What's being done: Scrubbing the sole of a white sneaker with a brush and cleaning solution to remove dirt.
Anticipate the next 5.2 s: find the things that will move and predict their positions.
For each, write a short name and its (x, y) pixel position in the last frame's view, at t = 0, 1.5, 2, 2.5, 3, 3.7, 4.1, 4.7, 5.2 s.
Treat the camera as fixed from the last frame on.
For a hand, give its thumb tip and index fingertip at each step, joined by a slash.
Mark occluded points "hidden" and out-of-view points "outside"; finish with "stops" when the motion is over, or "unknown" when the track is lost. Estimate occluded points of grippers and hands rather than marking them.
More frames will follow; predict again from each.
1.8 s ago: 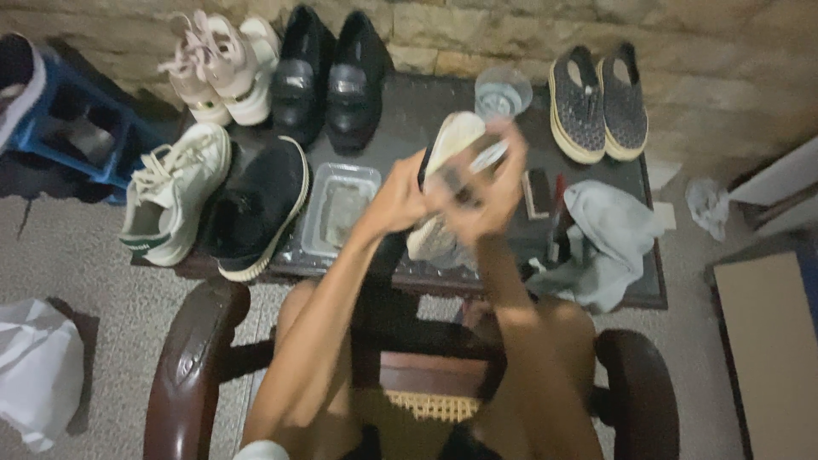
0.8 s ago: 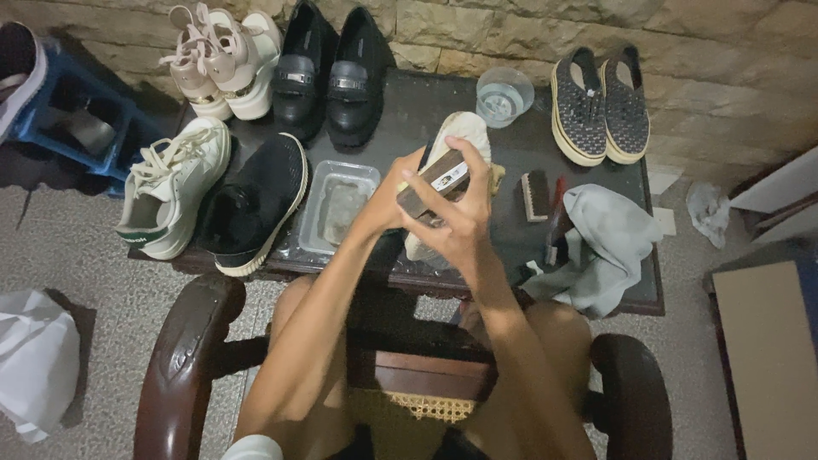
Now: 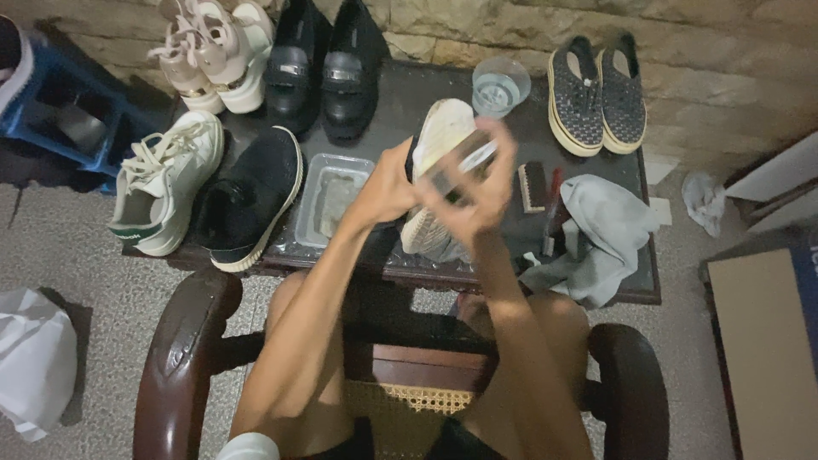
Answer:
wooden brush with yellow bristles: (458, 164) (438, 175) (435, 176) (430, 177) (442, 168) (488, 131) (458, 146) (509, 117) (508, 116)
left hand: (446, 190)/(445, 142) (437, 193)/(441, 126) (444, 209)/(443, 122) (449, 193)/(441, 121) (445, 192)/(444, 132) (443, 189)/(447, 145) (446, 191)/(451, 160) (458, 202)/(465, 154) (454, 198)/(458, 167)
right hand: (418, 177)/(436, 153) (399, 193)/(415, 169) (400, 194)/(408, 175) (397, 197)/(404, 177) (406, 191)/(416, 168) (450, 136)/(481, 109) (418, 175)/(433, 148) (486, 107)/(503, 79) (483, 113)/(503, 84)

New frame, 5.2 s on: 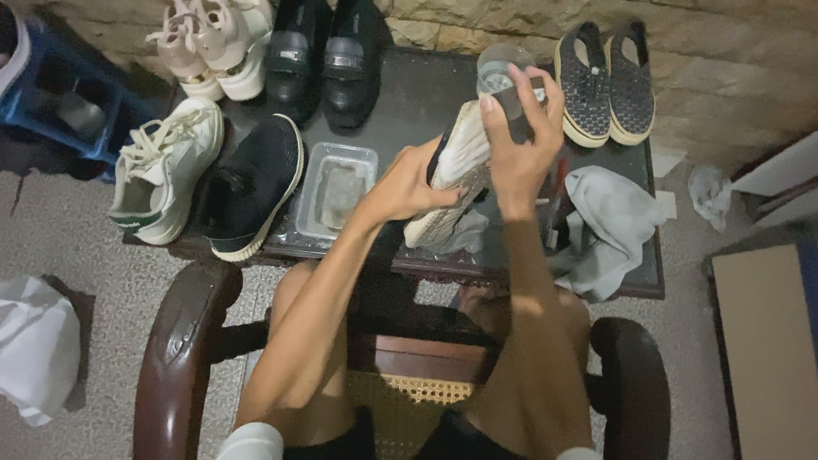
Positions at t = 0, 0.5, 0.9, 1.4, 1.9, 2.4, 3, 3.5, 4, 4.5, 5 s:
black sneaker with white sole: (451, 172) (446, 169) (440, 167) (436, 169) (435, 163) (430, 160) (427, 159) (428, 162) (427, 158) stops
wooden brush with yellow bristles: (514, 103) (511, 137) (488, 138) (503, 138) (509, 139) (489, 140) (484, 137) (486, 150) (476, 151) (478, 152) (483, 150)
left hand: (458, 188)/(462, 157) (452, 185)/(468, 132) (448, 182)/(452, 136) (443, 187)/(448, 122) (452, 181)/(439, 114) (447, 170)/(432, 108) (443, 171)/(429, 104) (445, 176)/(431, 106) (444, 164)/(426, 103) (444, 169)/(425, 108) (449, 160)/(420, 98)
right hand: (489, 100)/(510, 70) (482, 127)/(514, 99) (450, 141)/(492, 102) (477, 141)/(513, 102) (551, 137)/(534, 100) (457, 138)/(498, 97) (452, 139)/(469, 119) (448, 136)/(470, 124) (453, 143)/(468, 125) (439, 144)/(474, 123) (460, 140)/(498, 113)

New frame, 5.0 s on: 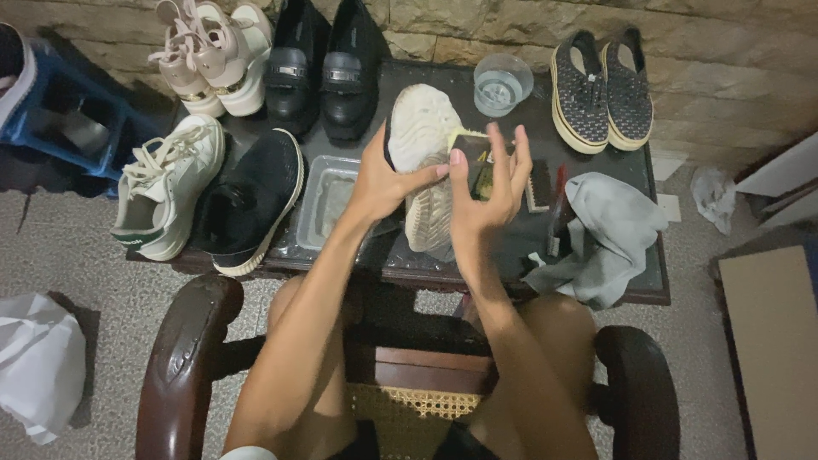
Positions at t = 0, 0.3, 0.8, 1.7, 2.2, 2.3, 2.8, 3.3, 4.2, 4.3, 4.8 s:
wooden brush with yellow bristles: (479, 161) (472, 164) (471, 160) (467, 160) (474, 163) (489, 148) (475, 154) (463, 166) (493, 142) (457, 168) (466, 167)
left hand: (446, 171)/(416, 111) (439, 172)/(408, 114) (438, 179)/(412, 123) (447, 175)/(428, 123) (441, 179)/(418, 124) (444, 178)/(417, 121) (442, 172)/(420, 119) (439, 172)/(419, 127) (443, 184)/(422, 125) (429, 177)/(420, 132) (433, 175)/(414, 126)
right hand: (456, 152)/(493, 124) (440, 158)/(473, 131) (441, 158)/(465, 132) (436, 163)/(457, 140) (441, 160)/(464, 138) (463, 139)/(482, 120) (446, 145)/(463, 126) (435, 161)/(450, 141) (469, 132)/(483, 112) (420, 173)/(440, 153) (441, 161)/(458, 145)

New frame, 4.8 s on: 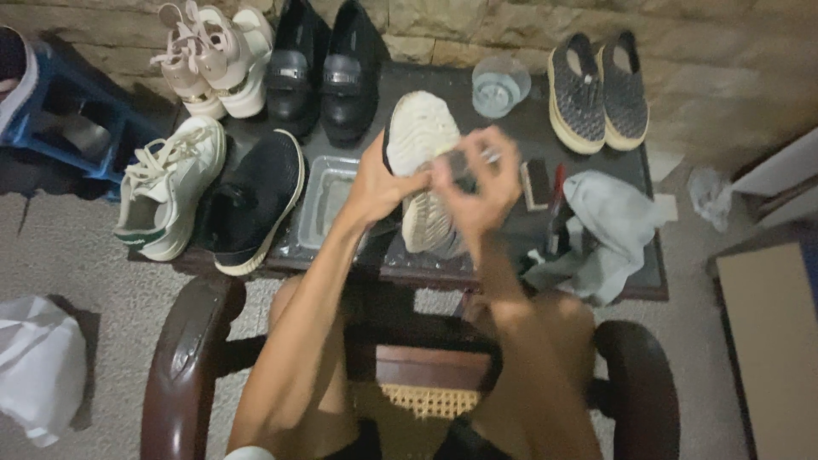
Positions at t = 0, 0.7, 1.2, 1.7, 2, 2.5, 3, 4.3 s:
black sneaker with white sole: (423, 171) (425, 171) (429, 171) (430, 170) (429, 171) (428, 173) (432, 176) (438, 178)
wooden brush with yellow bristles: (467, 164) (485, 150) (488, 148) (479, 155) (450, 164) (467, 166) (483, 146) (493, 135)
left hand: (434, 172)/(414, 124) (443, 179)/(421, 120) (445, 181)/(420, 122) (445, 173)/(419, 121) (435, 168)/(423, 122) (445, 180)/(423, 130) (447, 185)/(429, 130) (455, 191)/(445, 140)
right hand: (442, 158)/(459, 142) (459, 147)/(477, 129) (462, 139)/(477, 121) (451, 143)/(465, 127) (411, 165)/(431, 146) (440, 162)/(464, 138) (456, 137)/(467, 116) (465, 123)/(474, 109)

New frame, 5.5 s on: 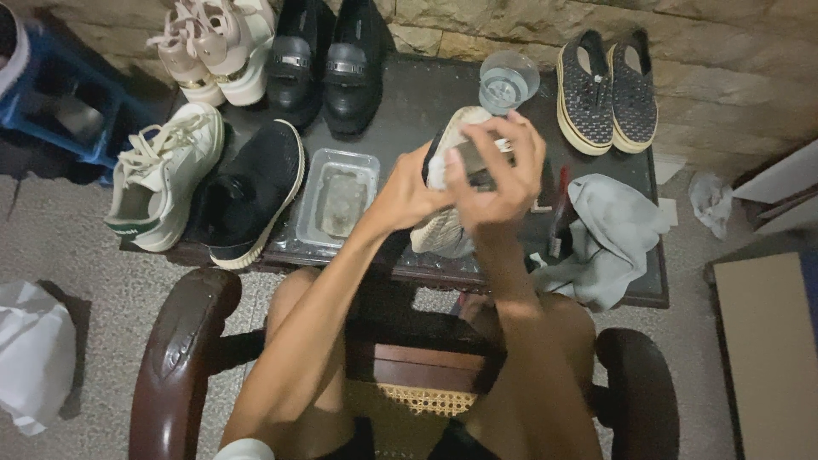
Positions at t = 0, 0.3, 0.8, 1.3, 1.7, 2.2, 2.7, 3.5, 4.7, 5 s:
black sneaker with white sole: (451, 180) (451, 180) (449, 176) (441, 169) (438, 164) stops
wooden brush with yellow bristles: (481, 156) (511, 142) (499, 139) (503, 147) (509, 150) (489, 145) (475, 157) (471, 157) (469, 156) (478, 145)
left hand: (467, 184)/(455, 170) (465, 189)/(462, 149) (458, 185)/(454, 162) (454, 180)/(439, 129) (448, 173)/(432, 121) (444, 173)/(428, 125) (445, 168)/(430, 123) (442, 173)/(426, 130) (446, 170)/(431, 136) (442, 167)/(433, 134)
right hand: (449, 149)/(462, 128) (484, 129)/(494, 110) (467, 125)/(481, 107) (483, 140)/(504, 102) (502, 140)/(521, 107) (462, 136)/(476, 118) (445, 148)/(454, 134) (444, 148)/(454, 130) (438, 151)/(451, 131) (447, 134)/(456, 118)

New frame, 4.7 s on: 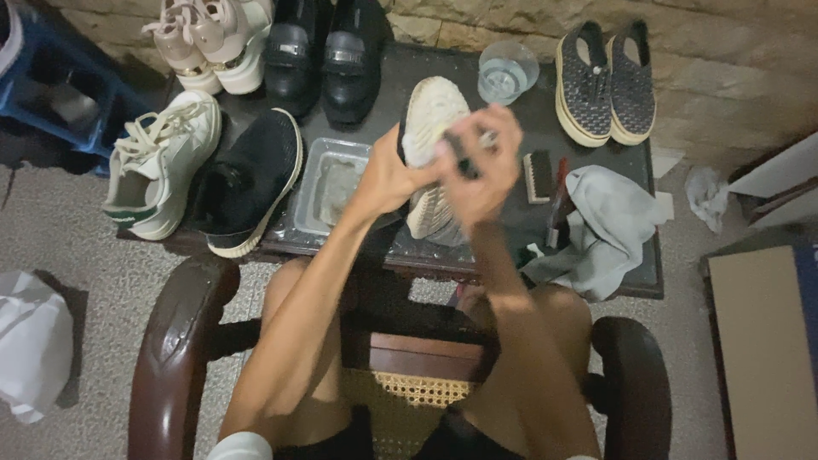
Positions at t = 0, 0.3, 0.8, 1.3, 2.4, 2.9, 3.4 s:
black sneaker with white sole: (435, 156) (435, 155) (435, 158) (443, 160) (440, 158) (447, 165) (455, 166)
wooden brush with yellow bristles: (469, 147) (479, 136) (480, 138) (497, 142) (464, 146) (502, 123) (507, 120)
left hand: (446, 162)/(432, 128) (443, 159)/(434, 125) (443, 163)/(434, 130) (456, 168)/(440, 139) (441, 154)/(441, 135) (454, 176)/(448, 142) (469, 179)/(458, 155)
right hand: (439, 142)/(452, 122) (448, 124)/(457, 109) (454, 127)/(465, 109) (489, 125)/(500, 110) (426, 146)/(435, 130) (487, 113)/(499, 93) (498, 108)/(504, 83)

